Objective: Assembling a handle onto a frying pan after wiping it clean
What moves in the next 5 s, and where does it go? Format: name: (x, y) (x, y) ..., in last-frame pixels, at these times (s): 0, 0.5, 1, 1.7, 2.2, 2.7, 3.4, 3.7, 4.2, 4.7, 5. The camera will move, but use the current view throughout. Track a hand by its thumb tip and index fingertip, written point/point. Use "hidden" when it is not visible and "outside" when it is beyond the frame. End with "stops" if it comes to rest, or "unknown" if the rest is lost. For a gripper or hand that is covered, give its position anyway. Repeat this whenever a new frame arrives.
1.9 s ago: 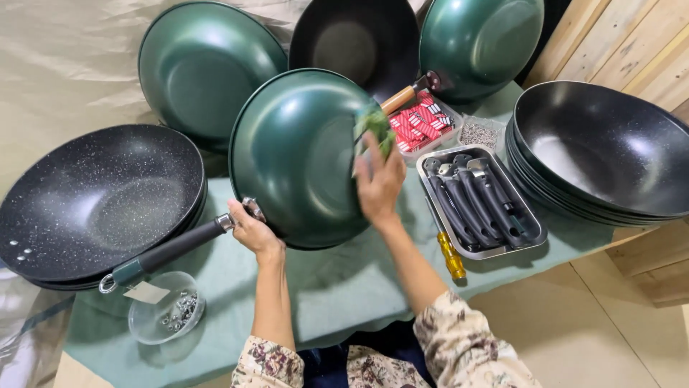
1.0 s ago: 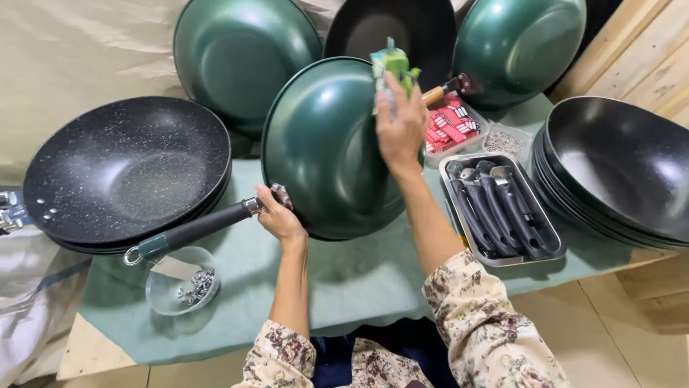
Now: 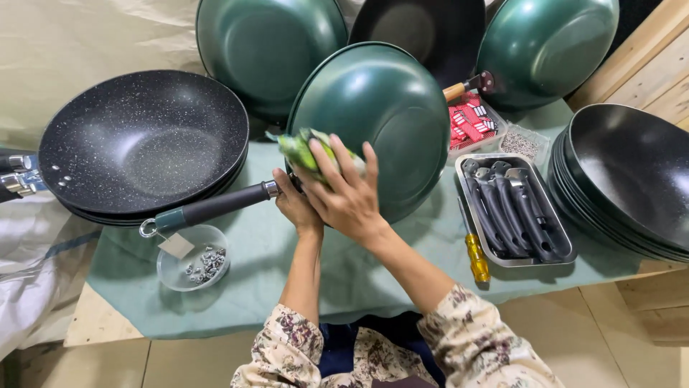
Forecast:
green wok with long black handle: (368, 131) (365, 139) (366, 139) (378, 140) (391, 139) (397, 151) (400, 206) (389, 211) (383, 186) (384, 177) (382, 175)
green patterned cloth: (312, 153) (331, 140) (388, 161) (466, 114) (313, 108) (455, 60) (511, 180) (459, 239) (432, 238) stops
left hand: (278, 168)/(311, 185) (276, 171)/(307, 184) (276, 172)/(307, 184) (283, 174)/(310, 186) (288, 178)/(308, 190) (284, 181)/(298, 197) (292, 162)/(304, 185) (293, 162)/(307, 184) (294, 171)/(300, 160) (345, 214)/(341, 218) (344, 236)/(344, 228)
right hand: (303, 180)/(296, 169) (320, 173)/(322, 159) (367, 194)/(375, 169) (470, 121)/(470, 108) (317, 154)/(307, 126) (446, 70)/(449, 59) (493, 207)/(481, 176) (464, 261)/(455, 242) (439, 246)/(431, 243) (440, 238)/(429, 235) (438, 239)/(427, 238)

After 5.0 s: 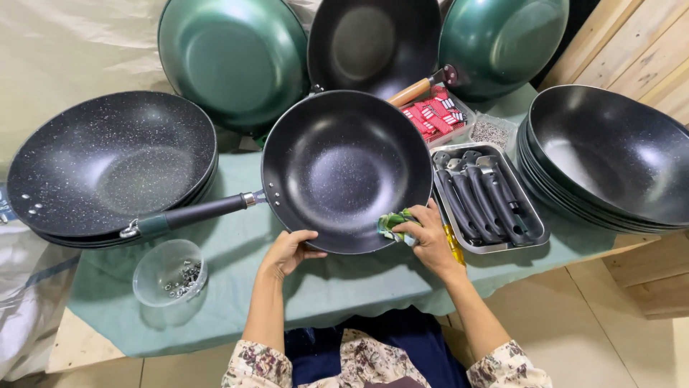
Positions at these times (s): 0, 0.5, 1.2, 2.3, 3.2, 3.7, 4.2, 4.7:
green wok with long black handle: (347, 171) (339, 146) (336, 140) (350, 142) (353, 143) (357, 142) (351, 138) (348, 131)
green patterned cloth: (397, 225) (386, 204) (378, 202) (389, 175) (301, 131) (372, 104) (364, 160) (353, 165)
left hand: (315, 235)/(316, 227) (316, 218)/(309, 212) (317, 212)/(308, 216) (341, 209)/(346, 226) (342, 216)/(333, 206) (344, 216)/(337, 206) (340, 212)/(329, 202) (337, 205)/(331, 197)
right hand: (406, 229)/(395, 229) (401, 214)/(383, 206) (394, 217)/(373, 204) (383, 190)/(389, 166) (304, 157)/(296, 141) (373, 130)/(369, 113) (377, 177)/(367, 171) (364, 187)/(356, 176)

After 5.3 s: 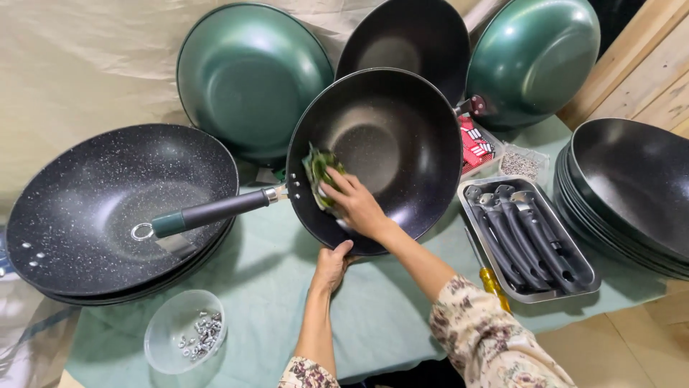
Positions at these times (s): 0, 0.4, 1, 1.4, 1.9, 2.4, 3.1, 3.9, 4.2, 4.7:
green wok with long black handle: (374, 162) (381, 163) (383, 163) (376, 164) (379, 161) (385, 165) (388, 163) (383, 164) (388, 168) (382, 165)
green patterned cloth: (322, 176) (375, 105) (361, 125) (355, 186) (328, 171) (428, 107) (374, 87) (325, 184) (395, 128) (372, 215)
left hand: (354, 242)/(345, 231) (357, 241)/(353, 233) (359, 241)/(354, 233) (359, 241)/(351, 228) (358, 243)/(353, 231) (362, 244)/(352, 232) (360, 243)/(356, 233) stops
right hand: (335, 200)/(320, 185) (370, 131)/(375, 103) (357, 160)/(354, 131) (369, 213)/(353, 199) (333, 205)/(321, 185) (432, 123)/(427, 120) (360, 112)/(379, 73) (334, 207)/(319, 191) (397, 158)/(388, 134) (379, 242)/(370, 229)

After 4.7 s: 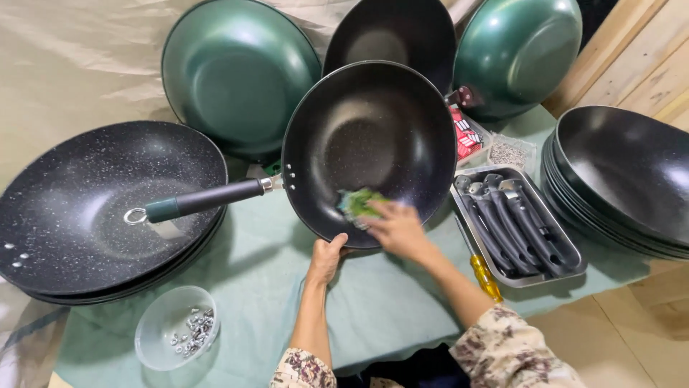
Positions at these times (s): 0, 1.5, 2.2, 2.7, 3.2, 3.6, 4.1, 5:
green wok with long black handle: (369, 155) (366, 154) (205, 176) (134, 191) (117, 196) (125, 195) stops
green patterned cloth: (363, 206) hidden (457, 271) stops
green wok without a handle: (633, 172) (633, 172) (633, 172) (633, 172) (633, 172) (633, 172) (633, 172) (662, 181)
left hand: (347, 235)/(347, 229) (340, 262)/(336, 248) (164, 312)/(157, 304) (87, 290)/(84, 286) (70, 304)/(73, 307) (161, 303)/(119, 294) (479, 224)/(476, 206) (590, 179)/(585, 188)
right hand: (371, 231)/(361, 220) (422, 257)/(429, 236) (276, 266)/(271, 260) (221, 222)/(214, 220) (251, 231)/(217, 217) (306, 235)/(291, 203) (579, 213)/(579, 197) outside

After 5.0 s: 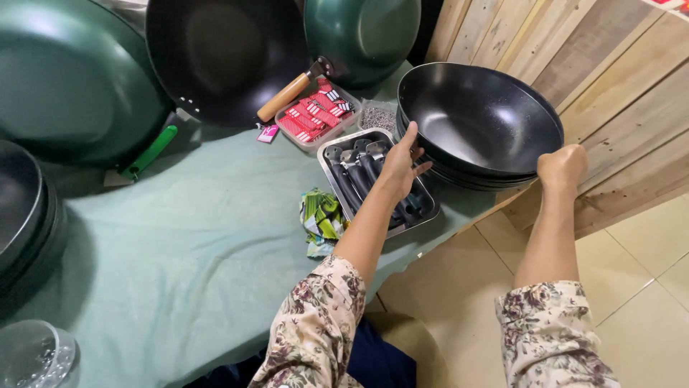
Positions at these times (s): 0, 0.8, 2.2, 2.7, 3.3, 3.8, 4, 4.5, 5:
green wok without a handle: (480, 119) (441, 97) (210, 184) (169, 215) (210, 214) (229, 193) (237, 183) (229, 185) (225, 185)
left hand: (412, 123)/(423, 134) (365, 135)/(385, 129) (295, 272)/(291, 250) (234, 268)/(253, 265) (196, 268)/(209, 264) (178, 245)/(183, 254) (202, 252)/(206, 256) (237, 245)/(248, 246) (229, 247)/(240, 249)
right hand: (557, 163)/(554, 166) (543, 126)/(549, 110) (196, 114)/(189, 95) (109, 184)/(121, 168) (308, 206)/(313, 198) (314, 206)/(313, 212) (314, 201)/(311, 207) (299, 211)/(299, 211) (326, 235)/(321, 214)

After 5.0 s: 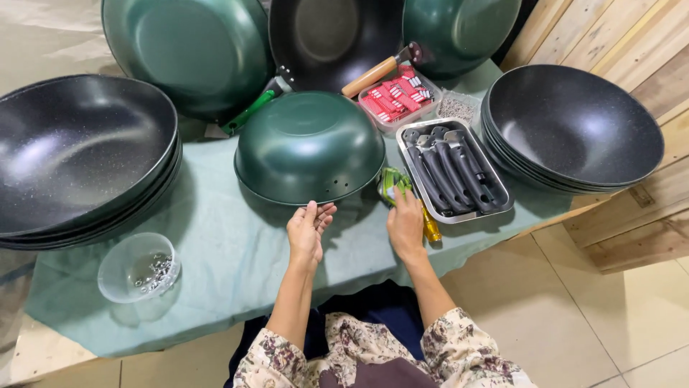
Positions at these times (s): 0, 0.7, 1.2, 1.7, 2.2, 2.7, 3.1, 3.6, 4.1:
green patterned cloth: (393, 185) (333, 220) (330, 227) (341, 232) stops
green wok without a handle: (309, 147) (302, 156) (305, 161) stops
black pan handle with metal bracket: (469, 168) (469, 168) (469, 168) (469, 168) (462, 174) (360, 178) (314, 153) (309, 146) (300, 139)
left hand: (309, 203)/(317, 206) (299, 216)/(305, 221) (309, 227)/(318, 233) (422, 202)/(425, 198) (434, 193)/(438, 184) (317, 168)/(312, 155) (285, 170)/(279, 158) (288, 180)/(289, 168) (253, 201)/(256, 187)
right hand: (395, 209)/(394, 188) (330, 232)/(334, 220) (337, 232)/(337, 220) (469, 193)/(479, 183) (470, 197)/(476, 183) (388, 204)/(384, 191) (335, 173)/(331, 162) (326, 176)/(321, 155) (294, 171)/(290, 156)

